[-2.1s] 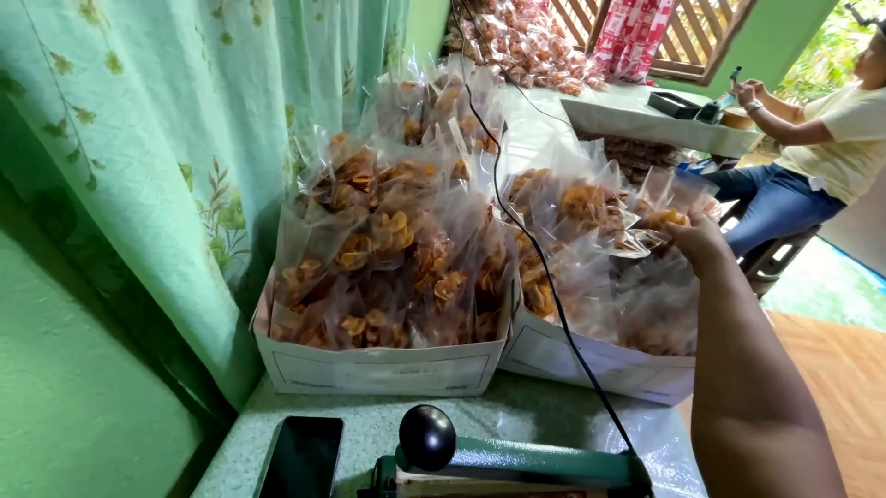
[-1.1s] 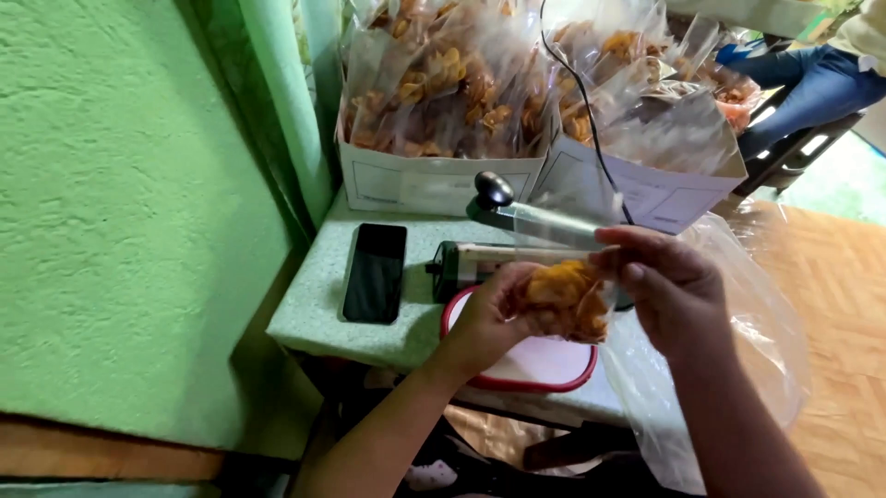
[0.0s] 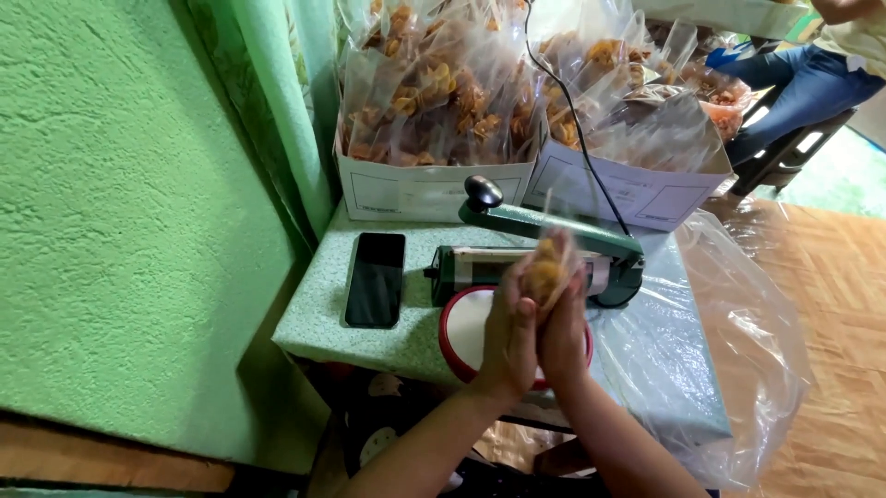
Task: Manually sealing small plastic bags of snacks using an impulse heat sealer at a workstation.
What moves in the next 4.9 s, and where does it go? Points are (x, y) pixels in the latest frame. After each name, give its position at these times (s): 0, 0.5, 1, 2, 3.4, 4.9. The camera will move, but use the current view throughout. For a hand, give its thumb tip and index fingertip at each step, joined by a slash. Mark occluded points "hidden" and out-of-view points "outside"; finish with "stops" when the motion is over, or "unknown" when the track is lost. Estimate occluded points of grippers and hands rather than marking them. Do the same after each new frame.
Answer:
clear bag of banana chips: (548, 270) (530, 295) (554, 288) (509, 299) (527, 316) (512, 302)
green impulse heat sealer with lever: (540, 249) (540, 249) (540, 249) (540, 249) (526, 262) (525, 264)
left hand: (532, 301)/(542, 252) (513, 280)/(510, 241) (554, 270)/(555, 258) (450, 259)/(453, 266) (469, 240)/(470, 238) (511, 179)/(496, 212)
right hand: (566, 286)/(554, 237) (564, 288)/(556, 251) (567, 276)/(568, 256) (536, 255)/(538, 251) (537, 231)/(524, 240) (529, 232)/(528, 236)

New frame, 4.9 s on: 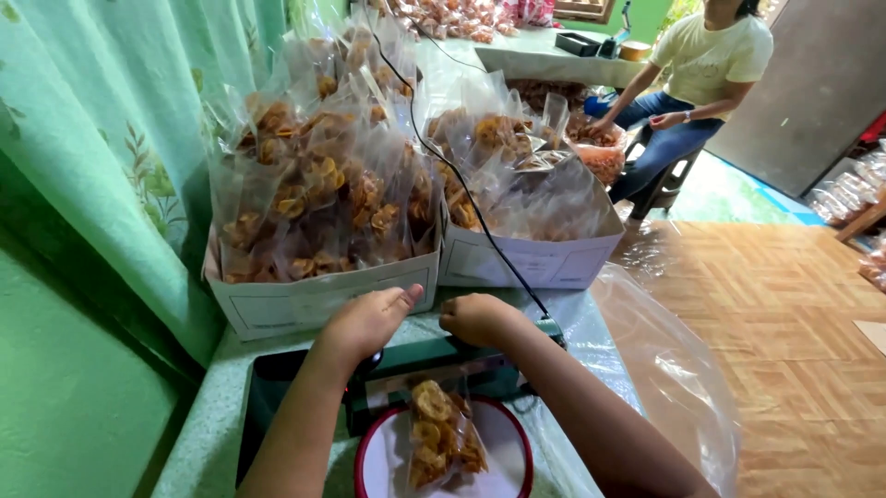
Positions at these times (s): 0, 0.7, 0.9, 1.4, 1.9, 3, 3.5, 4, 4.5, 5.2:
clear bag of banana chips: (442, 432) (442, 432) (442, 432) (442, 432) (431, 425) (655, 403) hidden hidden hidden hidden
clear bag of banana chips: hidden hidden hidden hidden hidden hidden hidden (552, 169) (489, 412) (465, 439)
left hand: (417, 283)/(410, 312) (417, 274)/(407, 303) (424, 280)/(407, 310) (445, 252)/(429, 260) (438, 414)/(401, 381) (476, 473)/(478, 452) (470, 457)/(469, 447) (463, 456)/(460, 434) (498, 464)/(489, 411) (457, 456)/(466, 428)
right hand: (452, 321)/(452, 324) (433, 315)/(448, 324) (436, 315)/(449, 320) (491, 287)/(495, 281) (461, 436)/(455, 377) (648, 404)/(641, 384) (484, 180)/(520, 156) (563, 126)/(572, 104) (578, 369)/(574, 308) (504, 439)/(464, 407)

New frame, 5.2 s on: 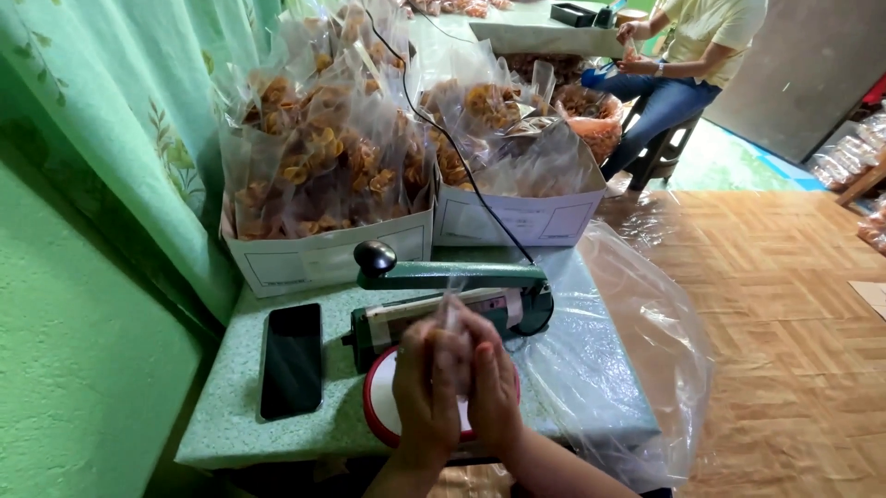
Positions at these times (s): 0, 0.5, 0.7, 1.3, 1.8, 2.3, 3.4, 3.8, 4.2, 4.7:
clear bag of banana chips: (453, 339) (431, 341) (445, 347) (426, 339) (439, 351) (438, 363) (371, 350) (434, 357) (442, 360) (433, 353)
left hand: (445, 346)/(453, 331) (425, 355)/(435, 322) (432, 374)/(427, 321) (422, 355)/(419, 318) (433, 343)/(427, 314) (448, 324)/(437, 310) (298, 332)/(296, 335) (391, 306)/(392, 298) (390, 290)/(402, 285) (390, 288)/(392, 283)
right hand: (484, 338)/(452, 317) (465, 349)/(438, 326) (471, 346)/(444, 323) (460, 352)/(438, 327) (469, 332)/(456, 313) (463, 328)/(461, 307) (344, 270)/(345, 270) (452, 271)/(434, 273) (455, 271)/(445, 281) (436, 268)/(440, 268)

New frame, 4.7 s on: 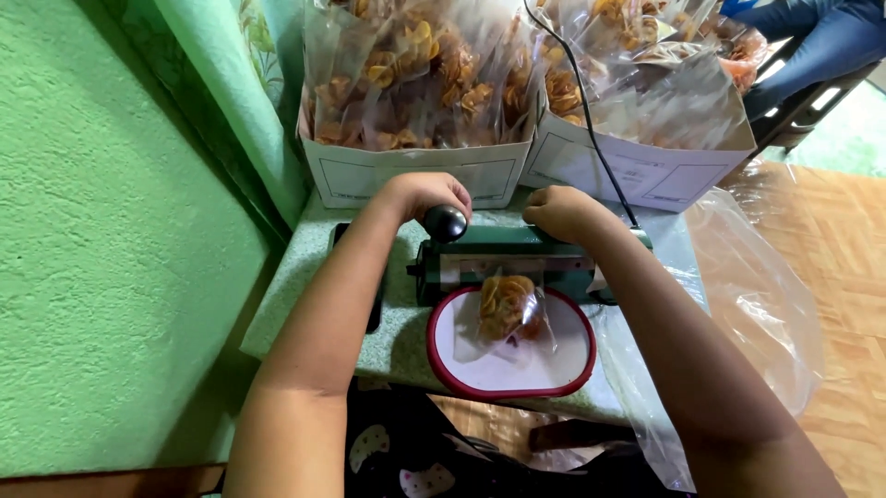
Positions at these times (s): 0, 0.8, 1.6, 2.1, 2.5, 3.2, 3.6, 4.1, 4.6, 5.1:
clear bag of banana chips: (509, 304) (509, 304) (519, 309) (826, 342) (741, 350) hidden hidden hidden hidden hidden
clear bag of banana chips: hidden hidden hidden hidden (482, 94) (595, 116) (573, 280) (580, 288) (549, 271) (552, 291)
left hand: (471, 226)/(474, 221) (515, 165)/(494, 189) (526, 158)/(498, 192) (474, 71)/(477, 68) (492, 93)/(481, 82) (539, 50)/(547, 37) (551, 284)/(514, 227) (570, 346)/(566, 290) (529, 317)/(536, 261) (548, 281)/(547, 249)
right hand: (523, 213)/(524, 213) (548, 286)/(548, 267) (530, 315)/(528, 269) (800, 359)/(833, 328) (731, 361)/(753, 334) (687, 313)/(716, 275) (563, 325)/(584, 270) (571, 313)/(551, 278) (562, 314)/(539, 269) (573, 277)/(570, 244)

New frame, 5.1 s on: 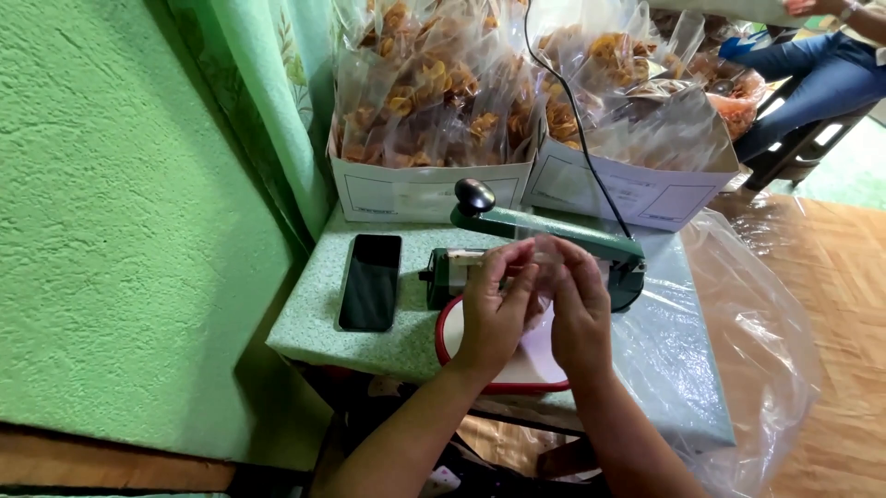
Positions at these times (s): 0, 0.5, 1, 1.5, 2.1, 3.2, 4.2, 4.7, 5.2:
clear bag of banana chips: (540, 284) (547, 308) (466, 307) (484, 313) (526, 326) (515, 314) (518, 317) (817, 306) hidden
green impulse heat sealer with lever: (540, 249) (540, 249) (540, 249) (540, 249) (518, 262) (524, 262) (534, 258) stops
left hand: (534, 271)/(534, 244) (552, 281)/(552, 276) (386, 265)/(386, 268) (429, 252)/(426, 251) (475, 241)/(484, 238) (506, 176)/(488, 205) (522, 140)/(502, 170) (415, 97)/(413, 89) (378, 98)/(344, 68)
right hand: (558, 270)/(555, 242) (569, 282)/(563, 274) (442, 217)/(440, 219) (483, 207)/(483, 220) (539, 235)/(528, 246) (568, 245)/(574, 255) (529, 343)/(535, 282) (800, 326)/(833, 277) (700, 346)/(718, 326)

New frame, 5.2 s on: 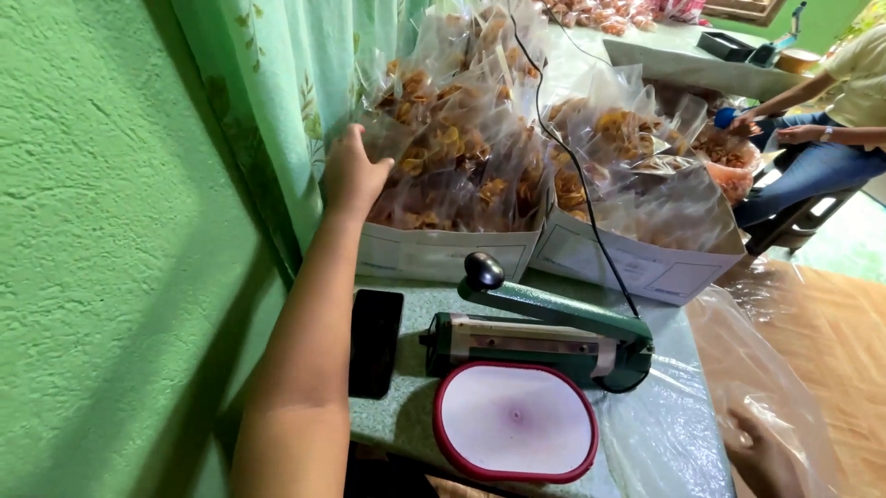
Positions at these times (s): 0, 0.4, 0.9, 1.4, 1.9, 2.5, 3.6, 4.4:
clear bag of banana chips: hidden (366, 170) (368, 131) (549, 347) (572, 381) (551, 363) (561, 399) (473, 370)
left hand: (392, 159)/(362, 130) (350, 146)/(359, 152) (350, 70)/(356, 92) (530, 258)/(534, 276) (549, 402)/(555, 371) (538, 393)/(543, 340) (557, 384)/(562, 371) (385, 326)/(387, 331)
right hand: (709, 430)/(727, 408) (755, 431)/(778, 411) (741, 445)/(751, 418) (558, 413)/(567, 331) (583, 413)/(576, 384) (585, 378)/(560, 335) (582, 375)/(577, 363) (454, 287)/(453, 284)

